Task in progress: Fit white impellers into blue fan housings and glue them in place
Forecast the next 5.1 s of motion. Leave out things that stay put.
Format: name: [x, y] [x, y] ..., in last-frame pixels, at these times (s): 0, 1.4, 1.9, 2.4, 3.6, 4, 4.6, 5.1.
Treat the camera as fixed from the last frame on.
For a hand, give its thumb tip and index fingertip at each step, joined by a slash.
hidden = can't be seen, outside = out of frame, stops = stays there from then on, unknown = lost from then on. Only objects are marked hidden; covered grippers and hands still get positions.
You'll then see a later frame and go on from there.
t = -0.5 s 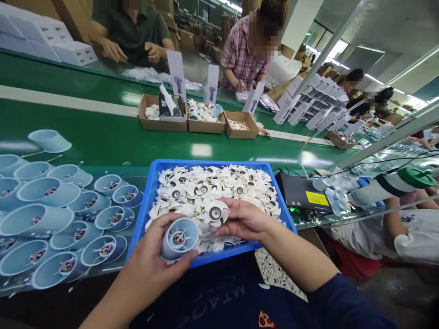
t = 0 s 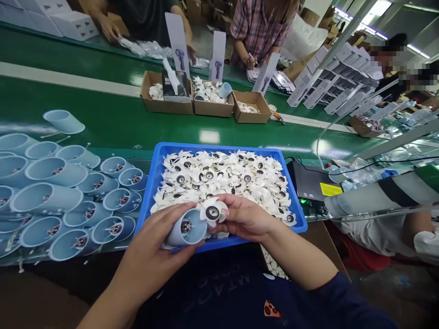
translucent glue dispenser with green cap: [391, 194] [391, 194] [391, 194] hidden [381, 160] [379, 172] stops
light blue fan housing: [187, 228] [172, 119] [185, 133] stops
light blue fan housing: hidden hidden hidden hidden [240, 220] [178, 221] [176, 223] [203, 223]
white impeller: [213, 212] [172, 115] [184, 130] stops
white impeller: hidden hidden hidden hidden hidden hidden [246, 204] [224, 208]
left hand: [199, 235]/[195, 206] [180, 127]/[170, 108] [74, 174]/[39, 159] unknown
right hand: [222, 214]/[210, 204] [260, 236]/[252, 230] unknown

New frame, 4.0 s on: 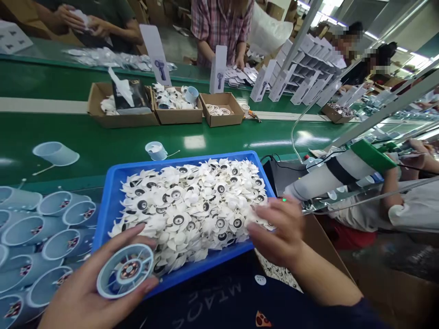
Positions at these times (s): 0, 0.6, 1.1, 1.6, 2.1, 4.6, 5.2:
translucent glue dispenser with green cap: [340, 171] [340, 171] [340, 171] [340, 171] [340, 171] [352, 170] [362, 150]
light blue fan housing: [126, 270] [98, 289] [147, 273] [153, 270] [146, 273] [187, 151] [187, 151]
light blue fan housing: hidden hidden hidden hidden hidden [163, 184] [236, 248]
white impeller: hidden [211, 227] [185, 238] [169, 260] [191, 236] [186, 148] [186, 148]
left hand: [153, 270]/[145, 227] [144, 280]/[127, 244] [176, 271]/[169, 235] [170, 265]/[171, 234] [172, 270]/[164, 234] [167, 187]/[163, 161] [250, 250]/[245, 234]
right hand: [246, 222]/[238, 213] [213, 228]/[205, 219] [190, 240]/[185, 231] [179, 265]/[172, 253] [193, 243]/[187, 231] [347, 184]/[317, 157] [317, 197]/[262, 162]

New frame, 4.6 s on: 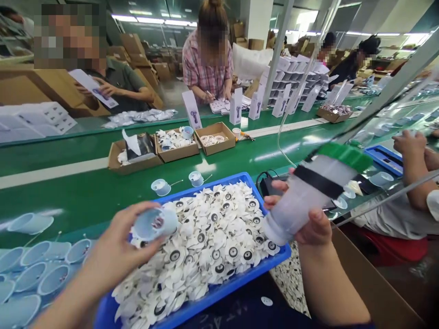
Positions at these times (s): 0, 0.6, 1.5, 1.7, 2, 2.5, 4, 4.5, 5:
translucent glue dispenser with green cap: [314, 190] [228, 225] [313, 189] [340, 187] [340, 187] [340, 187] [340, 187] [340, 187] [309, 182]
light blue fan housing: [155, 223] [221, 283] [146, 277] [149, 275] [146, 283] [172, 288] [157, 199] [176, 183] [176, 183]
white impeller: hidden hidden hidden hidden hidden [209, 257] [160, 195] [176, 180] [176, 180]
left hand: [158, 226]/[153, 203] [232, 285]/[226, 267] [158, 281]/[143, 242] [160, 282]/[140, 241] [153, 288]/[136, 251] [177, 304]/[171, 267] [165, 205]/[156, 188] [97, 218]/[85, 204] [88, 256]/[81, 240]
right hand: [309, 206]/[287, 177] [223, 246]/[205, 207] [303, 205]/[325, 176] [242, 234]/[226, 226] [248, 228]/[237, 230] [201, 270]/[197, 256] [210, 288]/[202, 273] unknown

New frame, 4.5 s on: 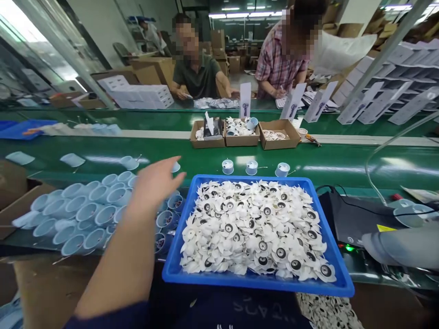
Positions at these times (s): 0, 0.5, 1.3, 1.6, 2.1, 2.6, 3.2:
translucent glue dispenser with green cap: [408, 250] [403, 232] [389, 184] [381, 186] outside outside outside
light blue fan housing: hidden [175, 191] [280, 279] [280, 279] [237, 247] [206, 242] [209, 249]
left hand: [187, 174]/[181, 161] [175, 198]/[173, 185] [298, 291]/[293, 268] [295, 286]/[296, 264] [251, 264]/[241, 228] [219, 252]/[216, 224] [220, 263]/[216, 230]

